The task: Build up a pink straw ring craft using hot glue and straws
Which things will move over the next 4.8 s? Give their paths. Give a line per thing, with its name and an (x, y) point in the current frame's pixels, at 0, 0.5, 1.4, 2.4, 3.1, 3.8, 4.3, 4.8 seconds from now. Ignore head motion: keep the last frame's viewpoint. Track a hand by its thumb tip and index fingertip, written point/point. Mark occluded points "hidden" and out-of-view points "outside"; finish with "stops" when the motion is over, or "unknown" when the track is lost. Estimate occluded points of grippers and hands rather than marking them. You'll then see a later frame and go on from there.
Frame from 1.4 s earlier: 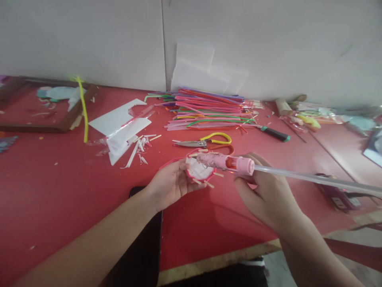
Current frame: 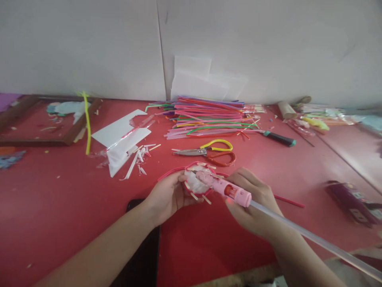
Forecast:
pink ring craft with white base and wooden sticks: (197, 180) (198, 181) (197, 177) (197, 175) (197, 173) (189, 164) (190, 163) (193, 166)
pink hot glue gun: (225, 188) (227, 188) (230, 186) (230, 182) (229, 181) (290, 151) (288, 157) (285, 169)
long pink straw: (281, 199) (281, 199) (281, 199) (281, 199) (281, 199) (281, 199) (281, 199) (230, 160)
left hand: (189, 176)/(199, 173) (190, 176)/(202, 174) (191, 178)/(197, 172) (186, 174)/(195, 171) (190, 175)/(197, 169) (180, 167)/(181, 162) (181, 167)/(181, 164) (186, 171)/(190, 161)
right hand: (232, 191)/(230, 197) (232, 189)/(234, 201) (233, 189)/(235, 201) (237, 187)/(237, 198) (236, 188)/(229, 190) (290, 160)/(292, 166) (260, 164)/(258, 164) (234, 160)/(231, 164)

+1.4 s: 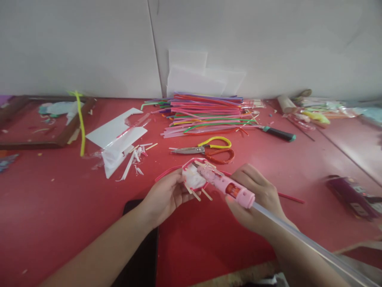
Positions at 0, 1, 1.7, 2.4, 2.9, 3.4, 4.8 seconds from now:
pink ring craft with white base and wooden sticks: (195, 176) (195, 173) (195, 172) (186, 163) (188, 162) (190, 165) (197, 177)
pink hot glue gun: (227, 186) (228, 182) (227, 180) (290, 146) (288, 153) (285, 167) (285, 167)
long pink straw: (283, 196) (283, 196) (283, 196) (283, 196) (283, 196) (229, 157) hidden
left hand: (189, 177)/(194, 171) (184, 173)/(193, 170) (188, 174)/(195, 168) (178, 166)/(178, 162) (178, 166)/(178, 163) (183, 170)/(187, 160) (193, 176)/(194, 172)
right hand: (232, 187)/(234, 200) (235, 185)/(235, 196) (234, 186)/(228, 188) (290, 156)/(292, 162) (260, 160)/(257, 161) (232, 157)/(229, 162) (198, 170)/(197, 172)

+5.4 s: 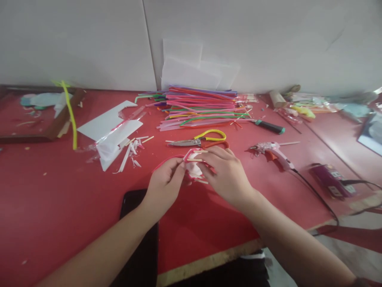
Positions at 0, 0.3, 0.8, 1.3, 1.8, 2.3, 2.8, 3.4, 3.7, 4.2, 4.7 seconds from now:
pink ring craft with white base and wooden sticks: (194, 165) (195, 163) (197, 164) (196, 165) (197, 164) (200, 165) (202, 165) (209, 172) (209, 174) (209, 179) (210, 178)
long pink straw: hidden (267, 193) (224, 166) (223, 167) (225, 169) (226, 169) (225, 168) hidden hidden hidden hidden
left hand: (188, 161)/(190, 167) (187, 161)/(187, 168) (185, 166)/(189, 171) (187, 164)/(192, 159) (186, 167)/(191, 167) (189, 169)/(194, 164) (190, 171)/(197, 165) (201, 179)/(209, 174) (205, 184)/(207, 175) (205, 187)/(204, 177) (206, 192)/(204, 179)
right hand: (201, 160)/(195, 161) (208, 156)/(204, 162) (206, 155)/(210, 156) (209, 159)/(203, 154) (208, 162)/(216, 149) (206, 163)/(219, 146) (209, 162)/(220, 137) (210, 163)/(204, 156) (210, 167)/(205, 162) (208, 169)/(203, 167) (212, 171)/(204, 174)

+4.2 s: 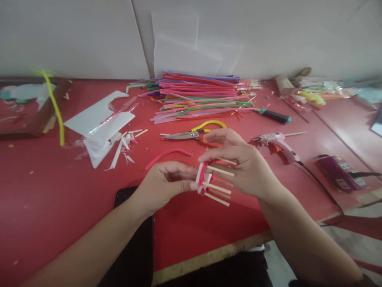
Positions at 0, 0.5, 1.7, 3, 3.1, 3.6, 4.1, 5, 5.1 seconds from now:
pink ring craft with white base and wooden sticks: (205, 176) (206, 176) (201, 170) (191, 147) (188, 143) (182, 140) (181, 139) (197, 156) (198, 157)
long pink straw: hidden hidden hidden (214, 119) (209, 116) (203, 105) (201, 107) (196, 136) (197, 138)
left hand: (201, 185)/(200, 174) (202, 190)/(199, 177) (198, 175)/(199, 167) (178, 153)/(170, 150) (174, 151)/(166, 149) (163, 153)/(161, 146) (161, 152)/(160, 145) (186, 159)/(182, 155) (187, 160)/(183, 155)
right hand: (204, 166)/(199, 164) (208, 168)/(198, 172) (202, 166)/(187, 166) (254, 124)/(252, 144) (258, 123)/(257, 142) (243, 148)/(252, 142) (213, 157)/(208, 154) (217, 141)/(210, 134) (218, 141)/(211, 139)

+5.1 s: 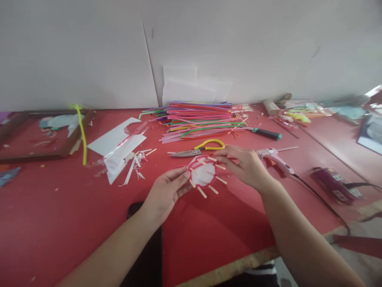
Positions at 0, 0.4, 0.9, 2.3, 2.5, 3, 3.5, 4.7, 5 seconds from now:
pink ring craft with white base and wooden sticks: (203, 171) (202, 169) (200, 167) (203, 172) (203, 172) (204, 175) (206, 183) (198, 166) (198, 166)
long pink straw: (202, 155) (200, 155) (238, 165) (259, 188) (259, 190) (262, 194) (269, 190) (236, 150) (224, 143)
left hand: (194, 173)/(190, 170) (194, 172)/(191, 171) (191, 171)/(188, 169) (200, 183)/(195, 166) (200, 186)/(195, 166) (197, 180)/(199, 173) (201, 189)/(196, 189) (190, 173)/(183, 174) (194, 172)/(186, 173)
right hand: (219, 157)/(213, 155) (223, 158)/(216, 155) (216, 168)/(209, 172) (203, 168)/(204, 174) (202, 168)/(204, 174) (202, 170)/(206, 175) (208, 181)/(201, 183) (233, 183)/(230, 186) (215, 185)/(214, 188)

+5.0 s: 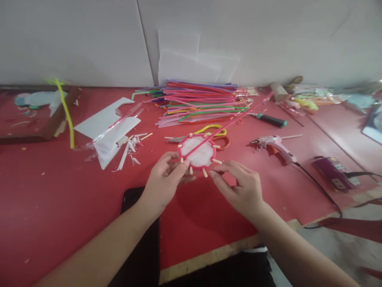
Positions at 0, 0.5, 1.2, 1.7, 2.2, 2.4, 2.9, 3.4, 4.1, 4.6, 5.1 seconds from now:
pink ring craft with white base and wooden sticks: (197, 151) (203, 156) (205, 159) (205, 157) (186, 143) (181, 139) (187, 142) (202, 154) (185, 143) (173, 136) (188, 145)
long pink straw: (227, 127) (238, 150) (243, 151) (254, 158) (206, 114) (190, 107) (206, 106) (247, 109) (204, 121) (179, 98) (209, 121)
left hand: (193, 159)/(184, 159) (196, 165)/(191, 162) (196, 167)/(192, 163) (195, 164)/(189, 161) (183, 154)/(175, 158) (179, 154)/(170, 156) (187, 154)/(175, 157) (196, 161)/(188, 162) (184, 153)/(172, 157) (175, 149)/(164, 153) (183, 155)/(177, 157)
right hand: (215, 172)/(213, 175) (212, 173)/(226, 166) (209, 174)/(234, 145) (210, 178)/(247, 142) (227, 171)/(221, 162) (217, 160)/(211, 155) (214, 148)/(215, 144) (234, 132)/(225, 146) (233, 132)/(228, 132) (228, 142)/(222, 143) (207, 169)/(203, 164)

